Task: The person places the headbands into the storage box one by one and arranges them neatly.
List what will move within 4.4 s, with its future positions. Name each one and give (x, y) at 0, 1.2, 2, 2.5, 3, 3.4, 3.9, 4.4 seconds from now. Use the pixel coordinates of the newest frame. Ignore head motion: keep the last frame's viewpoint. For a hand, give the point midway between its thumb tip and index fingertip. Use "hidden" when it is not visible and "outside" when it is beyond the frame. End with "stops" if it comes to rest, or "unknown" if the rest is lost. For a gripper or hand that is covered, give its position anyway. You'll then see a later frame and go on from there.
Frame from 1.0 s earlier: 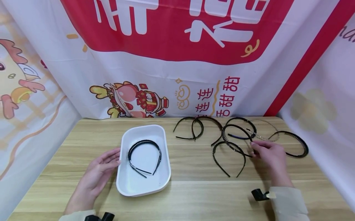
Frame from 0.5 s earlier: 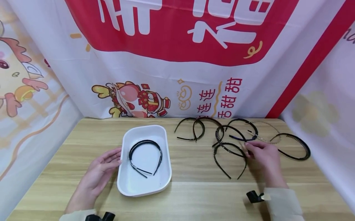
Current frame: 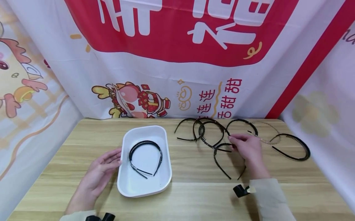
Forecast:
black wavy headband: (214, 133) (167, 138) (147, 144) (145, 146) (143, 148) stops
right hand: (227, 136) (181, 135) (161, 139) (157, 141) (155, 145) (156, 146) (156, 148) (156, 141)

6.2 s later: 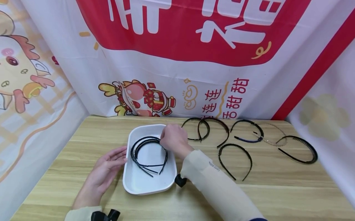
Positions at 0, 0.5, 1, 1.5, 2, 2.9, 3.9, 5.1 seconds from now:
right hand: (161, 141) (162, 142) (162, 143) (161, 138) (185, 141) (238, 143) (245, 155) (243, 154)

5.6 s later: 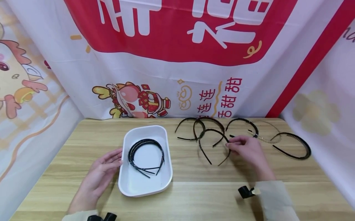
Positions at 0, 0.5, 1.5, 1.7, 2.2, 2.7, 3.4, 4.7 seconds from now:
black toothed headband: (214, 145) (194, 141) (153, 145) (148, 147) (145, 151) stops
right hand: (224, 143) (204, 137) (165, 138) (160, 139) (155, 141) (156, 143) (157, 144) (177, 137)

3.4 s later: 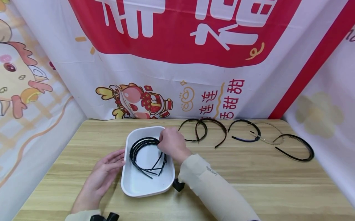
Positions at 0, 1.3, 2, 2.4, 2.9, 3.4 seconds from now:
right hand: (159, 145) (180, 138) (241, 137) (270, 145) (299, 153) (299, 156)

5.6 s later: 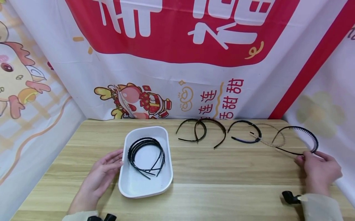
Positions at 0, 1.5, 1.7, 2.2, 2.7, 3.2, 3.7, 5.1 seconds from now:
black comb headband: (296, 140) (287, 131) (283, 130) (270, 126) (242, 122) (209, 123) (186, 126) (148, 149)
right hand: (305, 151) (295, 141) (291, 140) (279, 136) (252, 127) (221, 123) (199, 123) (158, 138)

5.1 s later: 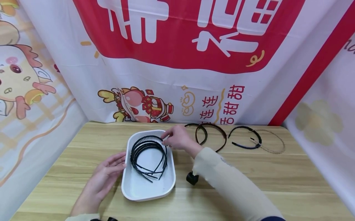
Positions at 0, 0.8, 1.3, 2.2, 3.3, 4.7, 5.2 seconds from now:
right hand: (160, 141) (157, 142) (157, 143) (166, 136) (221, 138) (266, 148) (266, 149)

